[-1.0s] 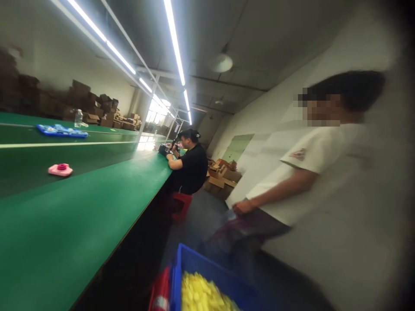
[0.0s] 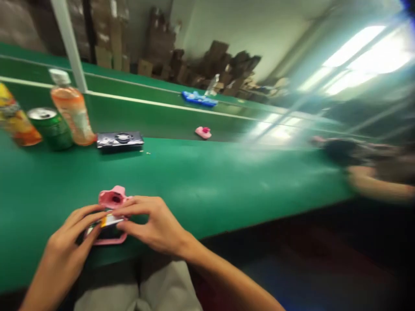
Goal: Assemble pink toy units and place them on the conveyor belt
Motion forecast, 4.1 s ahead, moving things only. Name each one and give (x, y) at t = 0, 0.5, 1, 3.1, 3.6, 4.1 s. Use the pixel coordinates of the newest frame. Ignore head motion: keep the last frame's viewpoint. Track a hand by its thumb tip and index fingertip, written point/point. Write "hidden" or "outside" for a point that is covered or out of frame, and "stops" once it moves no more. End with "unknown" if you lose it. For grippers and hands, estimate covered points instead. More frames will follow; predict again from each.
pink toy camera: (112, 216) (113, 217) (115, 215) hidden hidden (143, 194)
left hand: (99, 227)/(105, 218) (100, 224)/(105, 221) (104, 238)/(109, 225) unknown
right hand: (113, 226)/(108, 217) (121, 236)/(107, 237) (121, 242)/(113, 232) unknown

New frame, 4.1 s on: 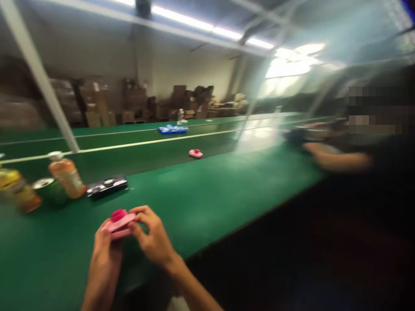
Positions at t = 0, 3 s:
pink toy camera: (120, 225) (165, 164)
right hand: (127, 223)/(126, 223) (124, 221)/(120, 207)

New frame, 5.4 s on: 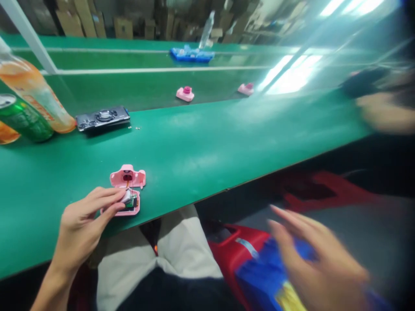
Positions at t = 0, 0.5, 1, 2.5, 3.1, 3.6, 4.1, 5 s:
pink toy camera: (128, 192) (125, 191) (126, 194) (132, 195) (131, 195) (125, 197) (91, 178) (92, 154)
left hand: (123, 202)/(122, 195) (119, 205)/(113, 194) (118, 212)/(118, 210) (123, 220)/(120, 202) (119, 218)/(121, 205) (113, 222)/(116, 202) unknown
right hand: (237, 215)/(231, 197) (120, 207)/(119, 208) (126, 212)/(120, 208) (139, 213)/(128, 211) (143, 186)/(143, 191) (103, 180)/(119, 173) (67, 177)/(58, 180) (75, 178)/(84, 164)

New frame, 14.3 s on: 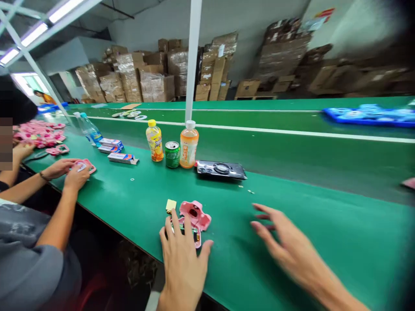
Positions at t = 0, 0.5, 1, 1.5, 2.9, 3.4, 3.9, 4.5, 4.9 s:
pink toy camera: (191, 225) (198, 245) (198, 245) (198, 245) hidden hidden (193, 229) (196, 235) (199, 240)
yellow-backed adhesive pad: (171, 206) (186, 216) (175, 215) (175, 215) hidden hidden hidden hidden hidden
left hand: (199, 238)/(187, 215) (189, 213)/(184, 215) (179, 213)/(182, 211) (177, 212)/(180, 209) unknown
right hand: (248, 219)/(244, 205) (217, 215)/(215, 201) (181, 208)/(178, 214) (178, 207)/(175, 212) unknown

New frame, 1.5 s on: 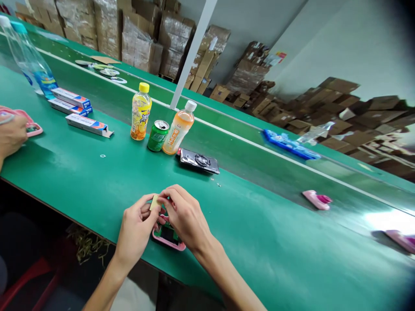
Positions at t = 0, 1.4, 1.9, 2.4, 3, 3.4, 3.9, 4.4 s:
pink toy camera: (169, 234) hidden hidden (173, 218) (170, 221) (172, 225) (174, 227) (169, 228)
right hand: (162, 196)/(159, 201) outside unknown

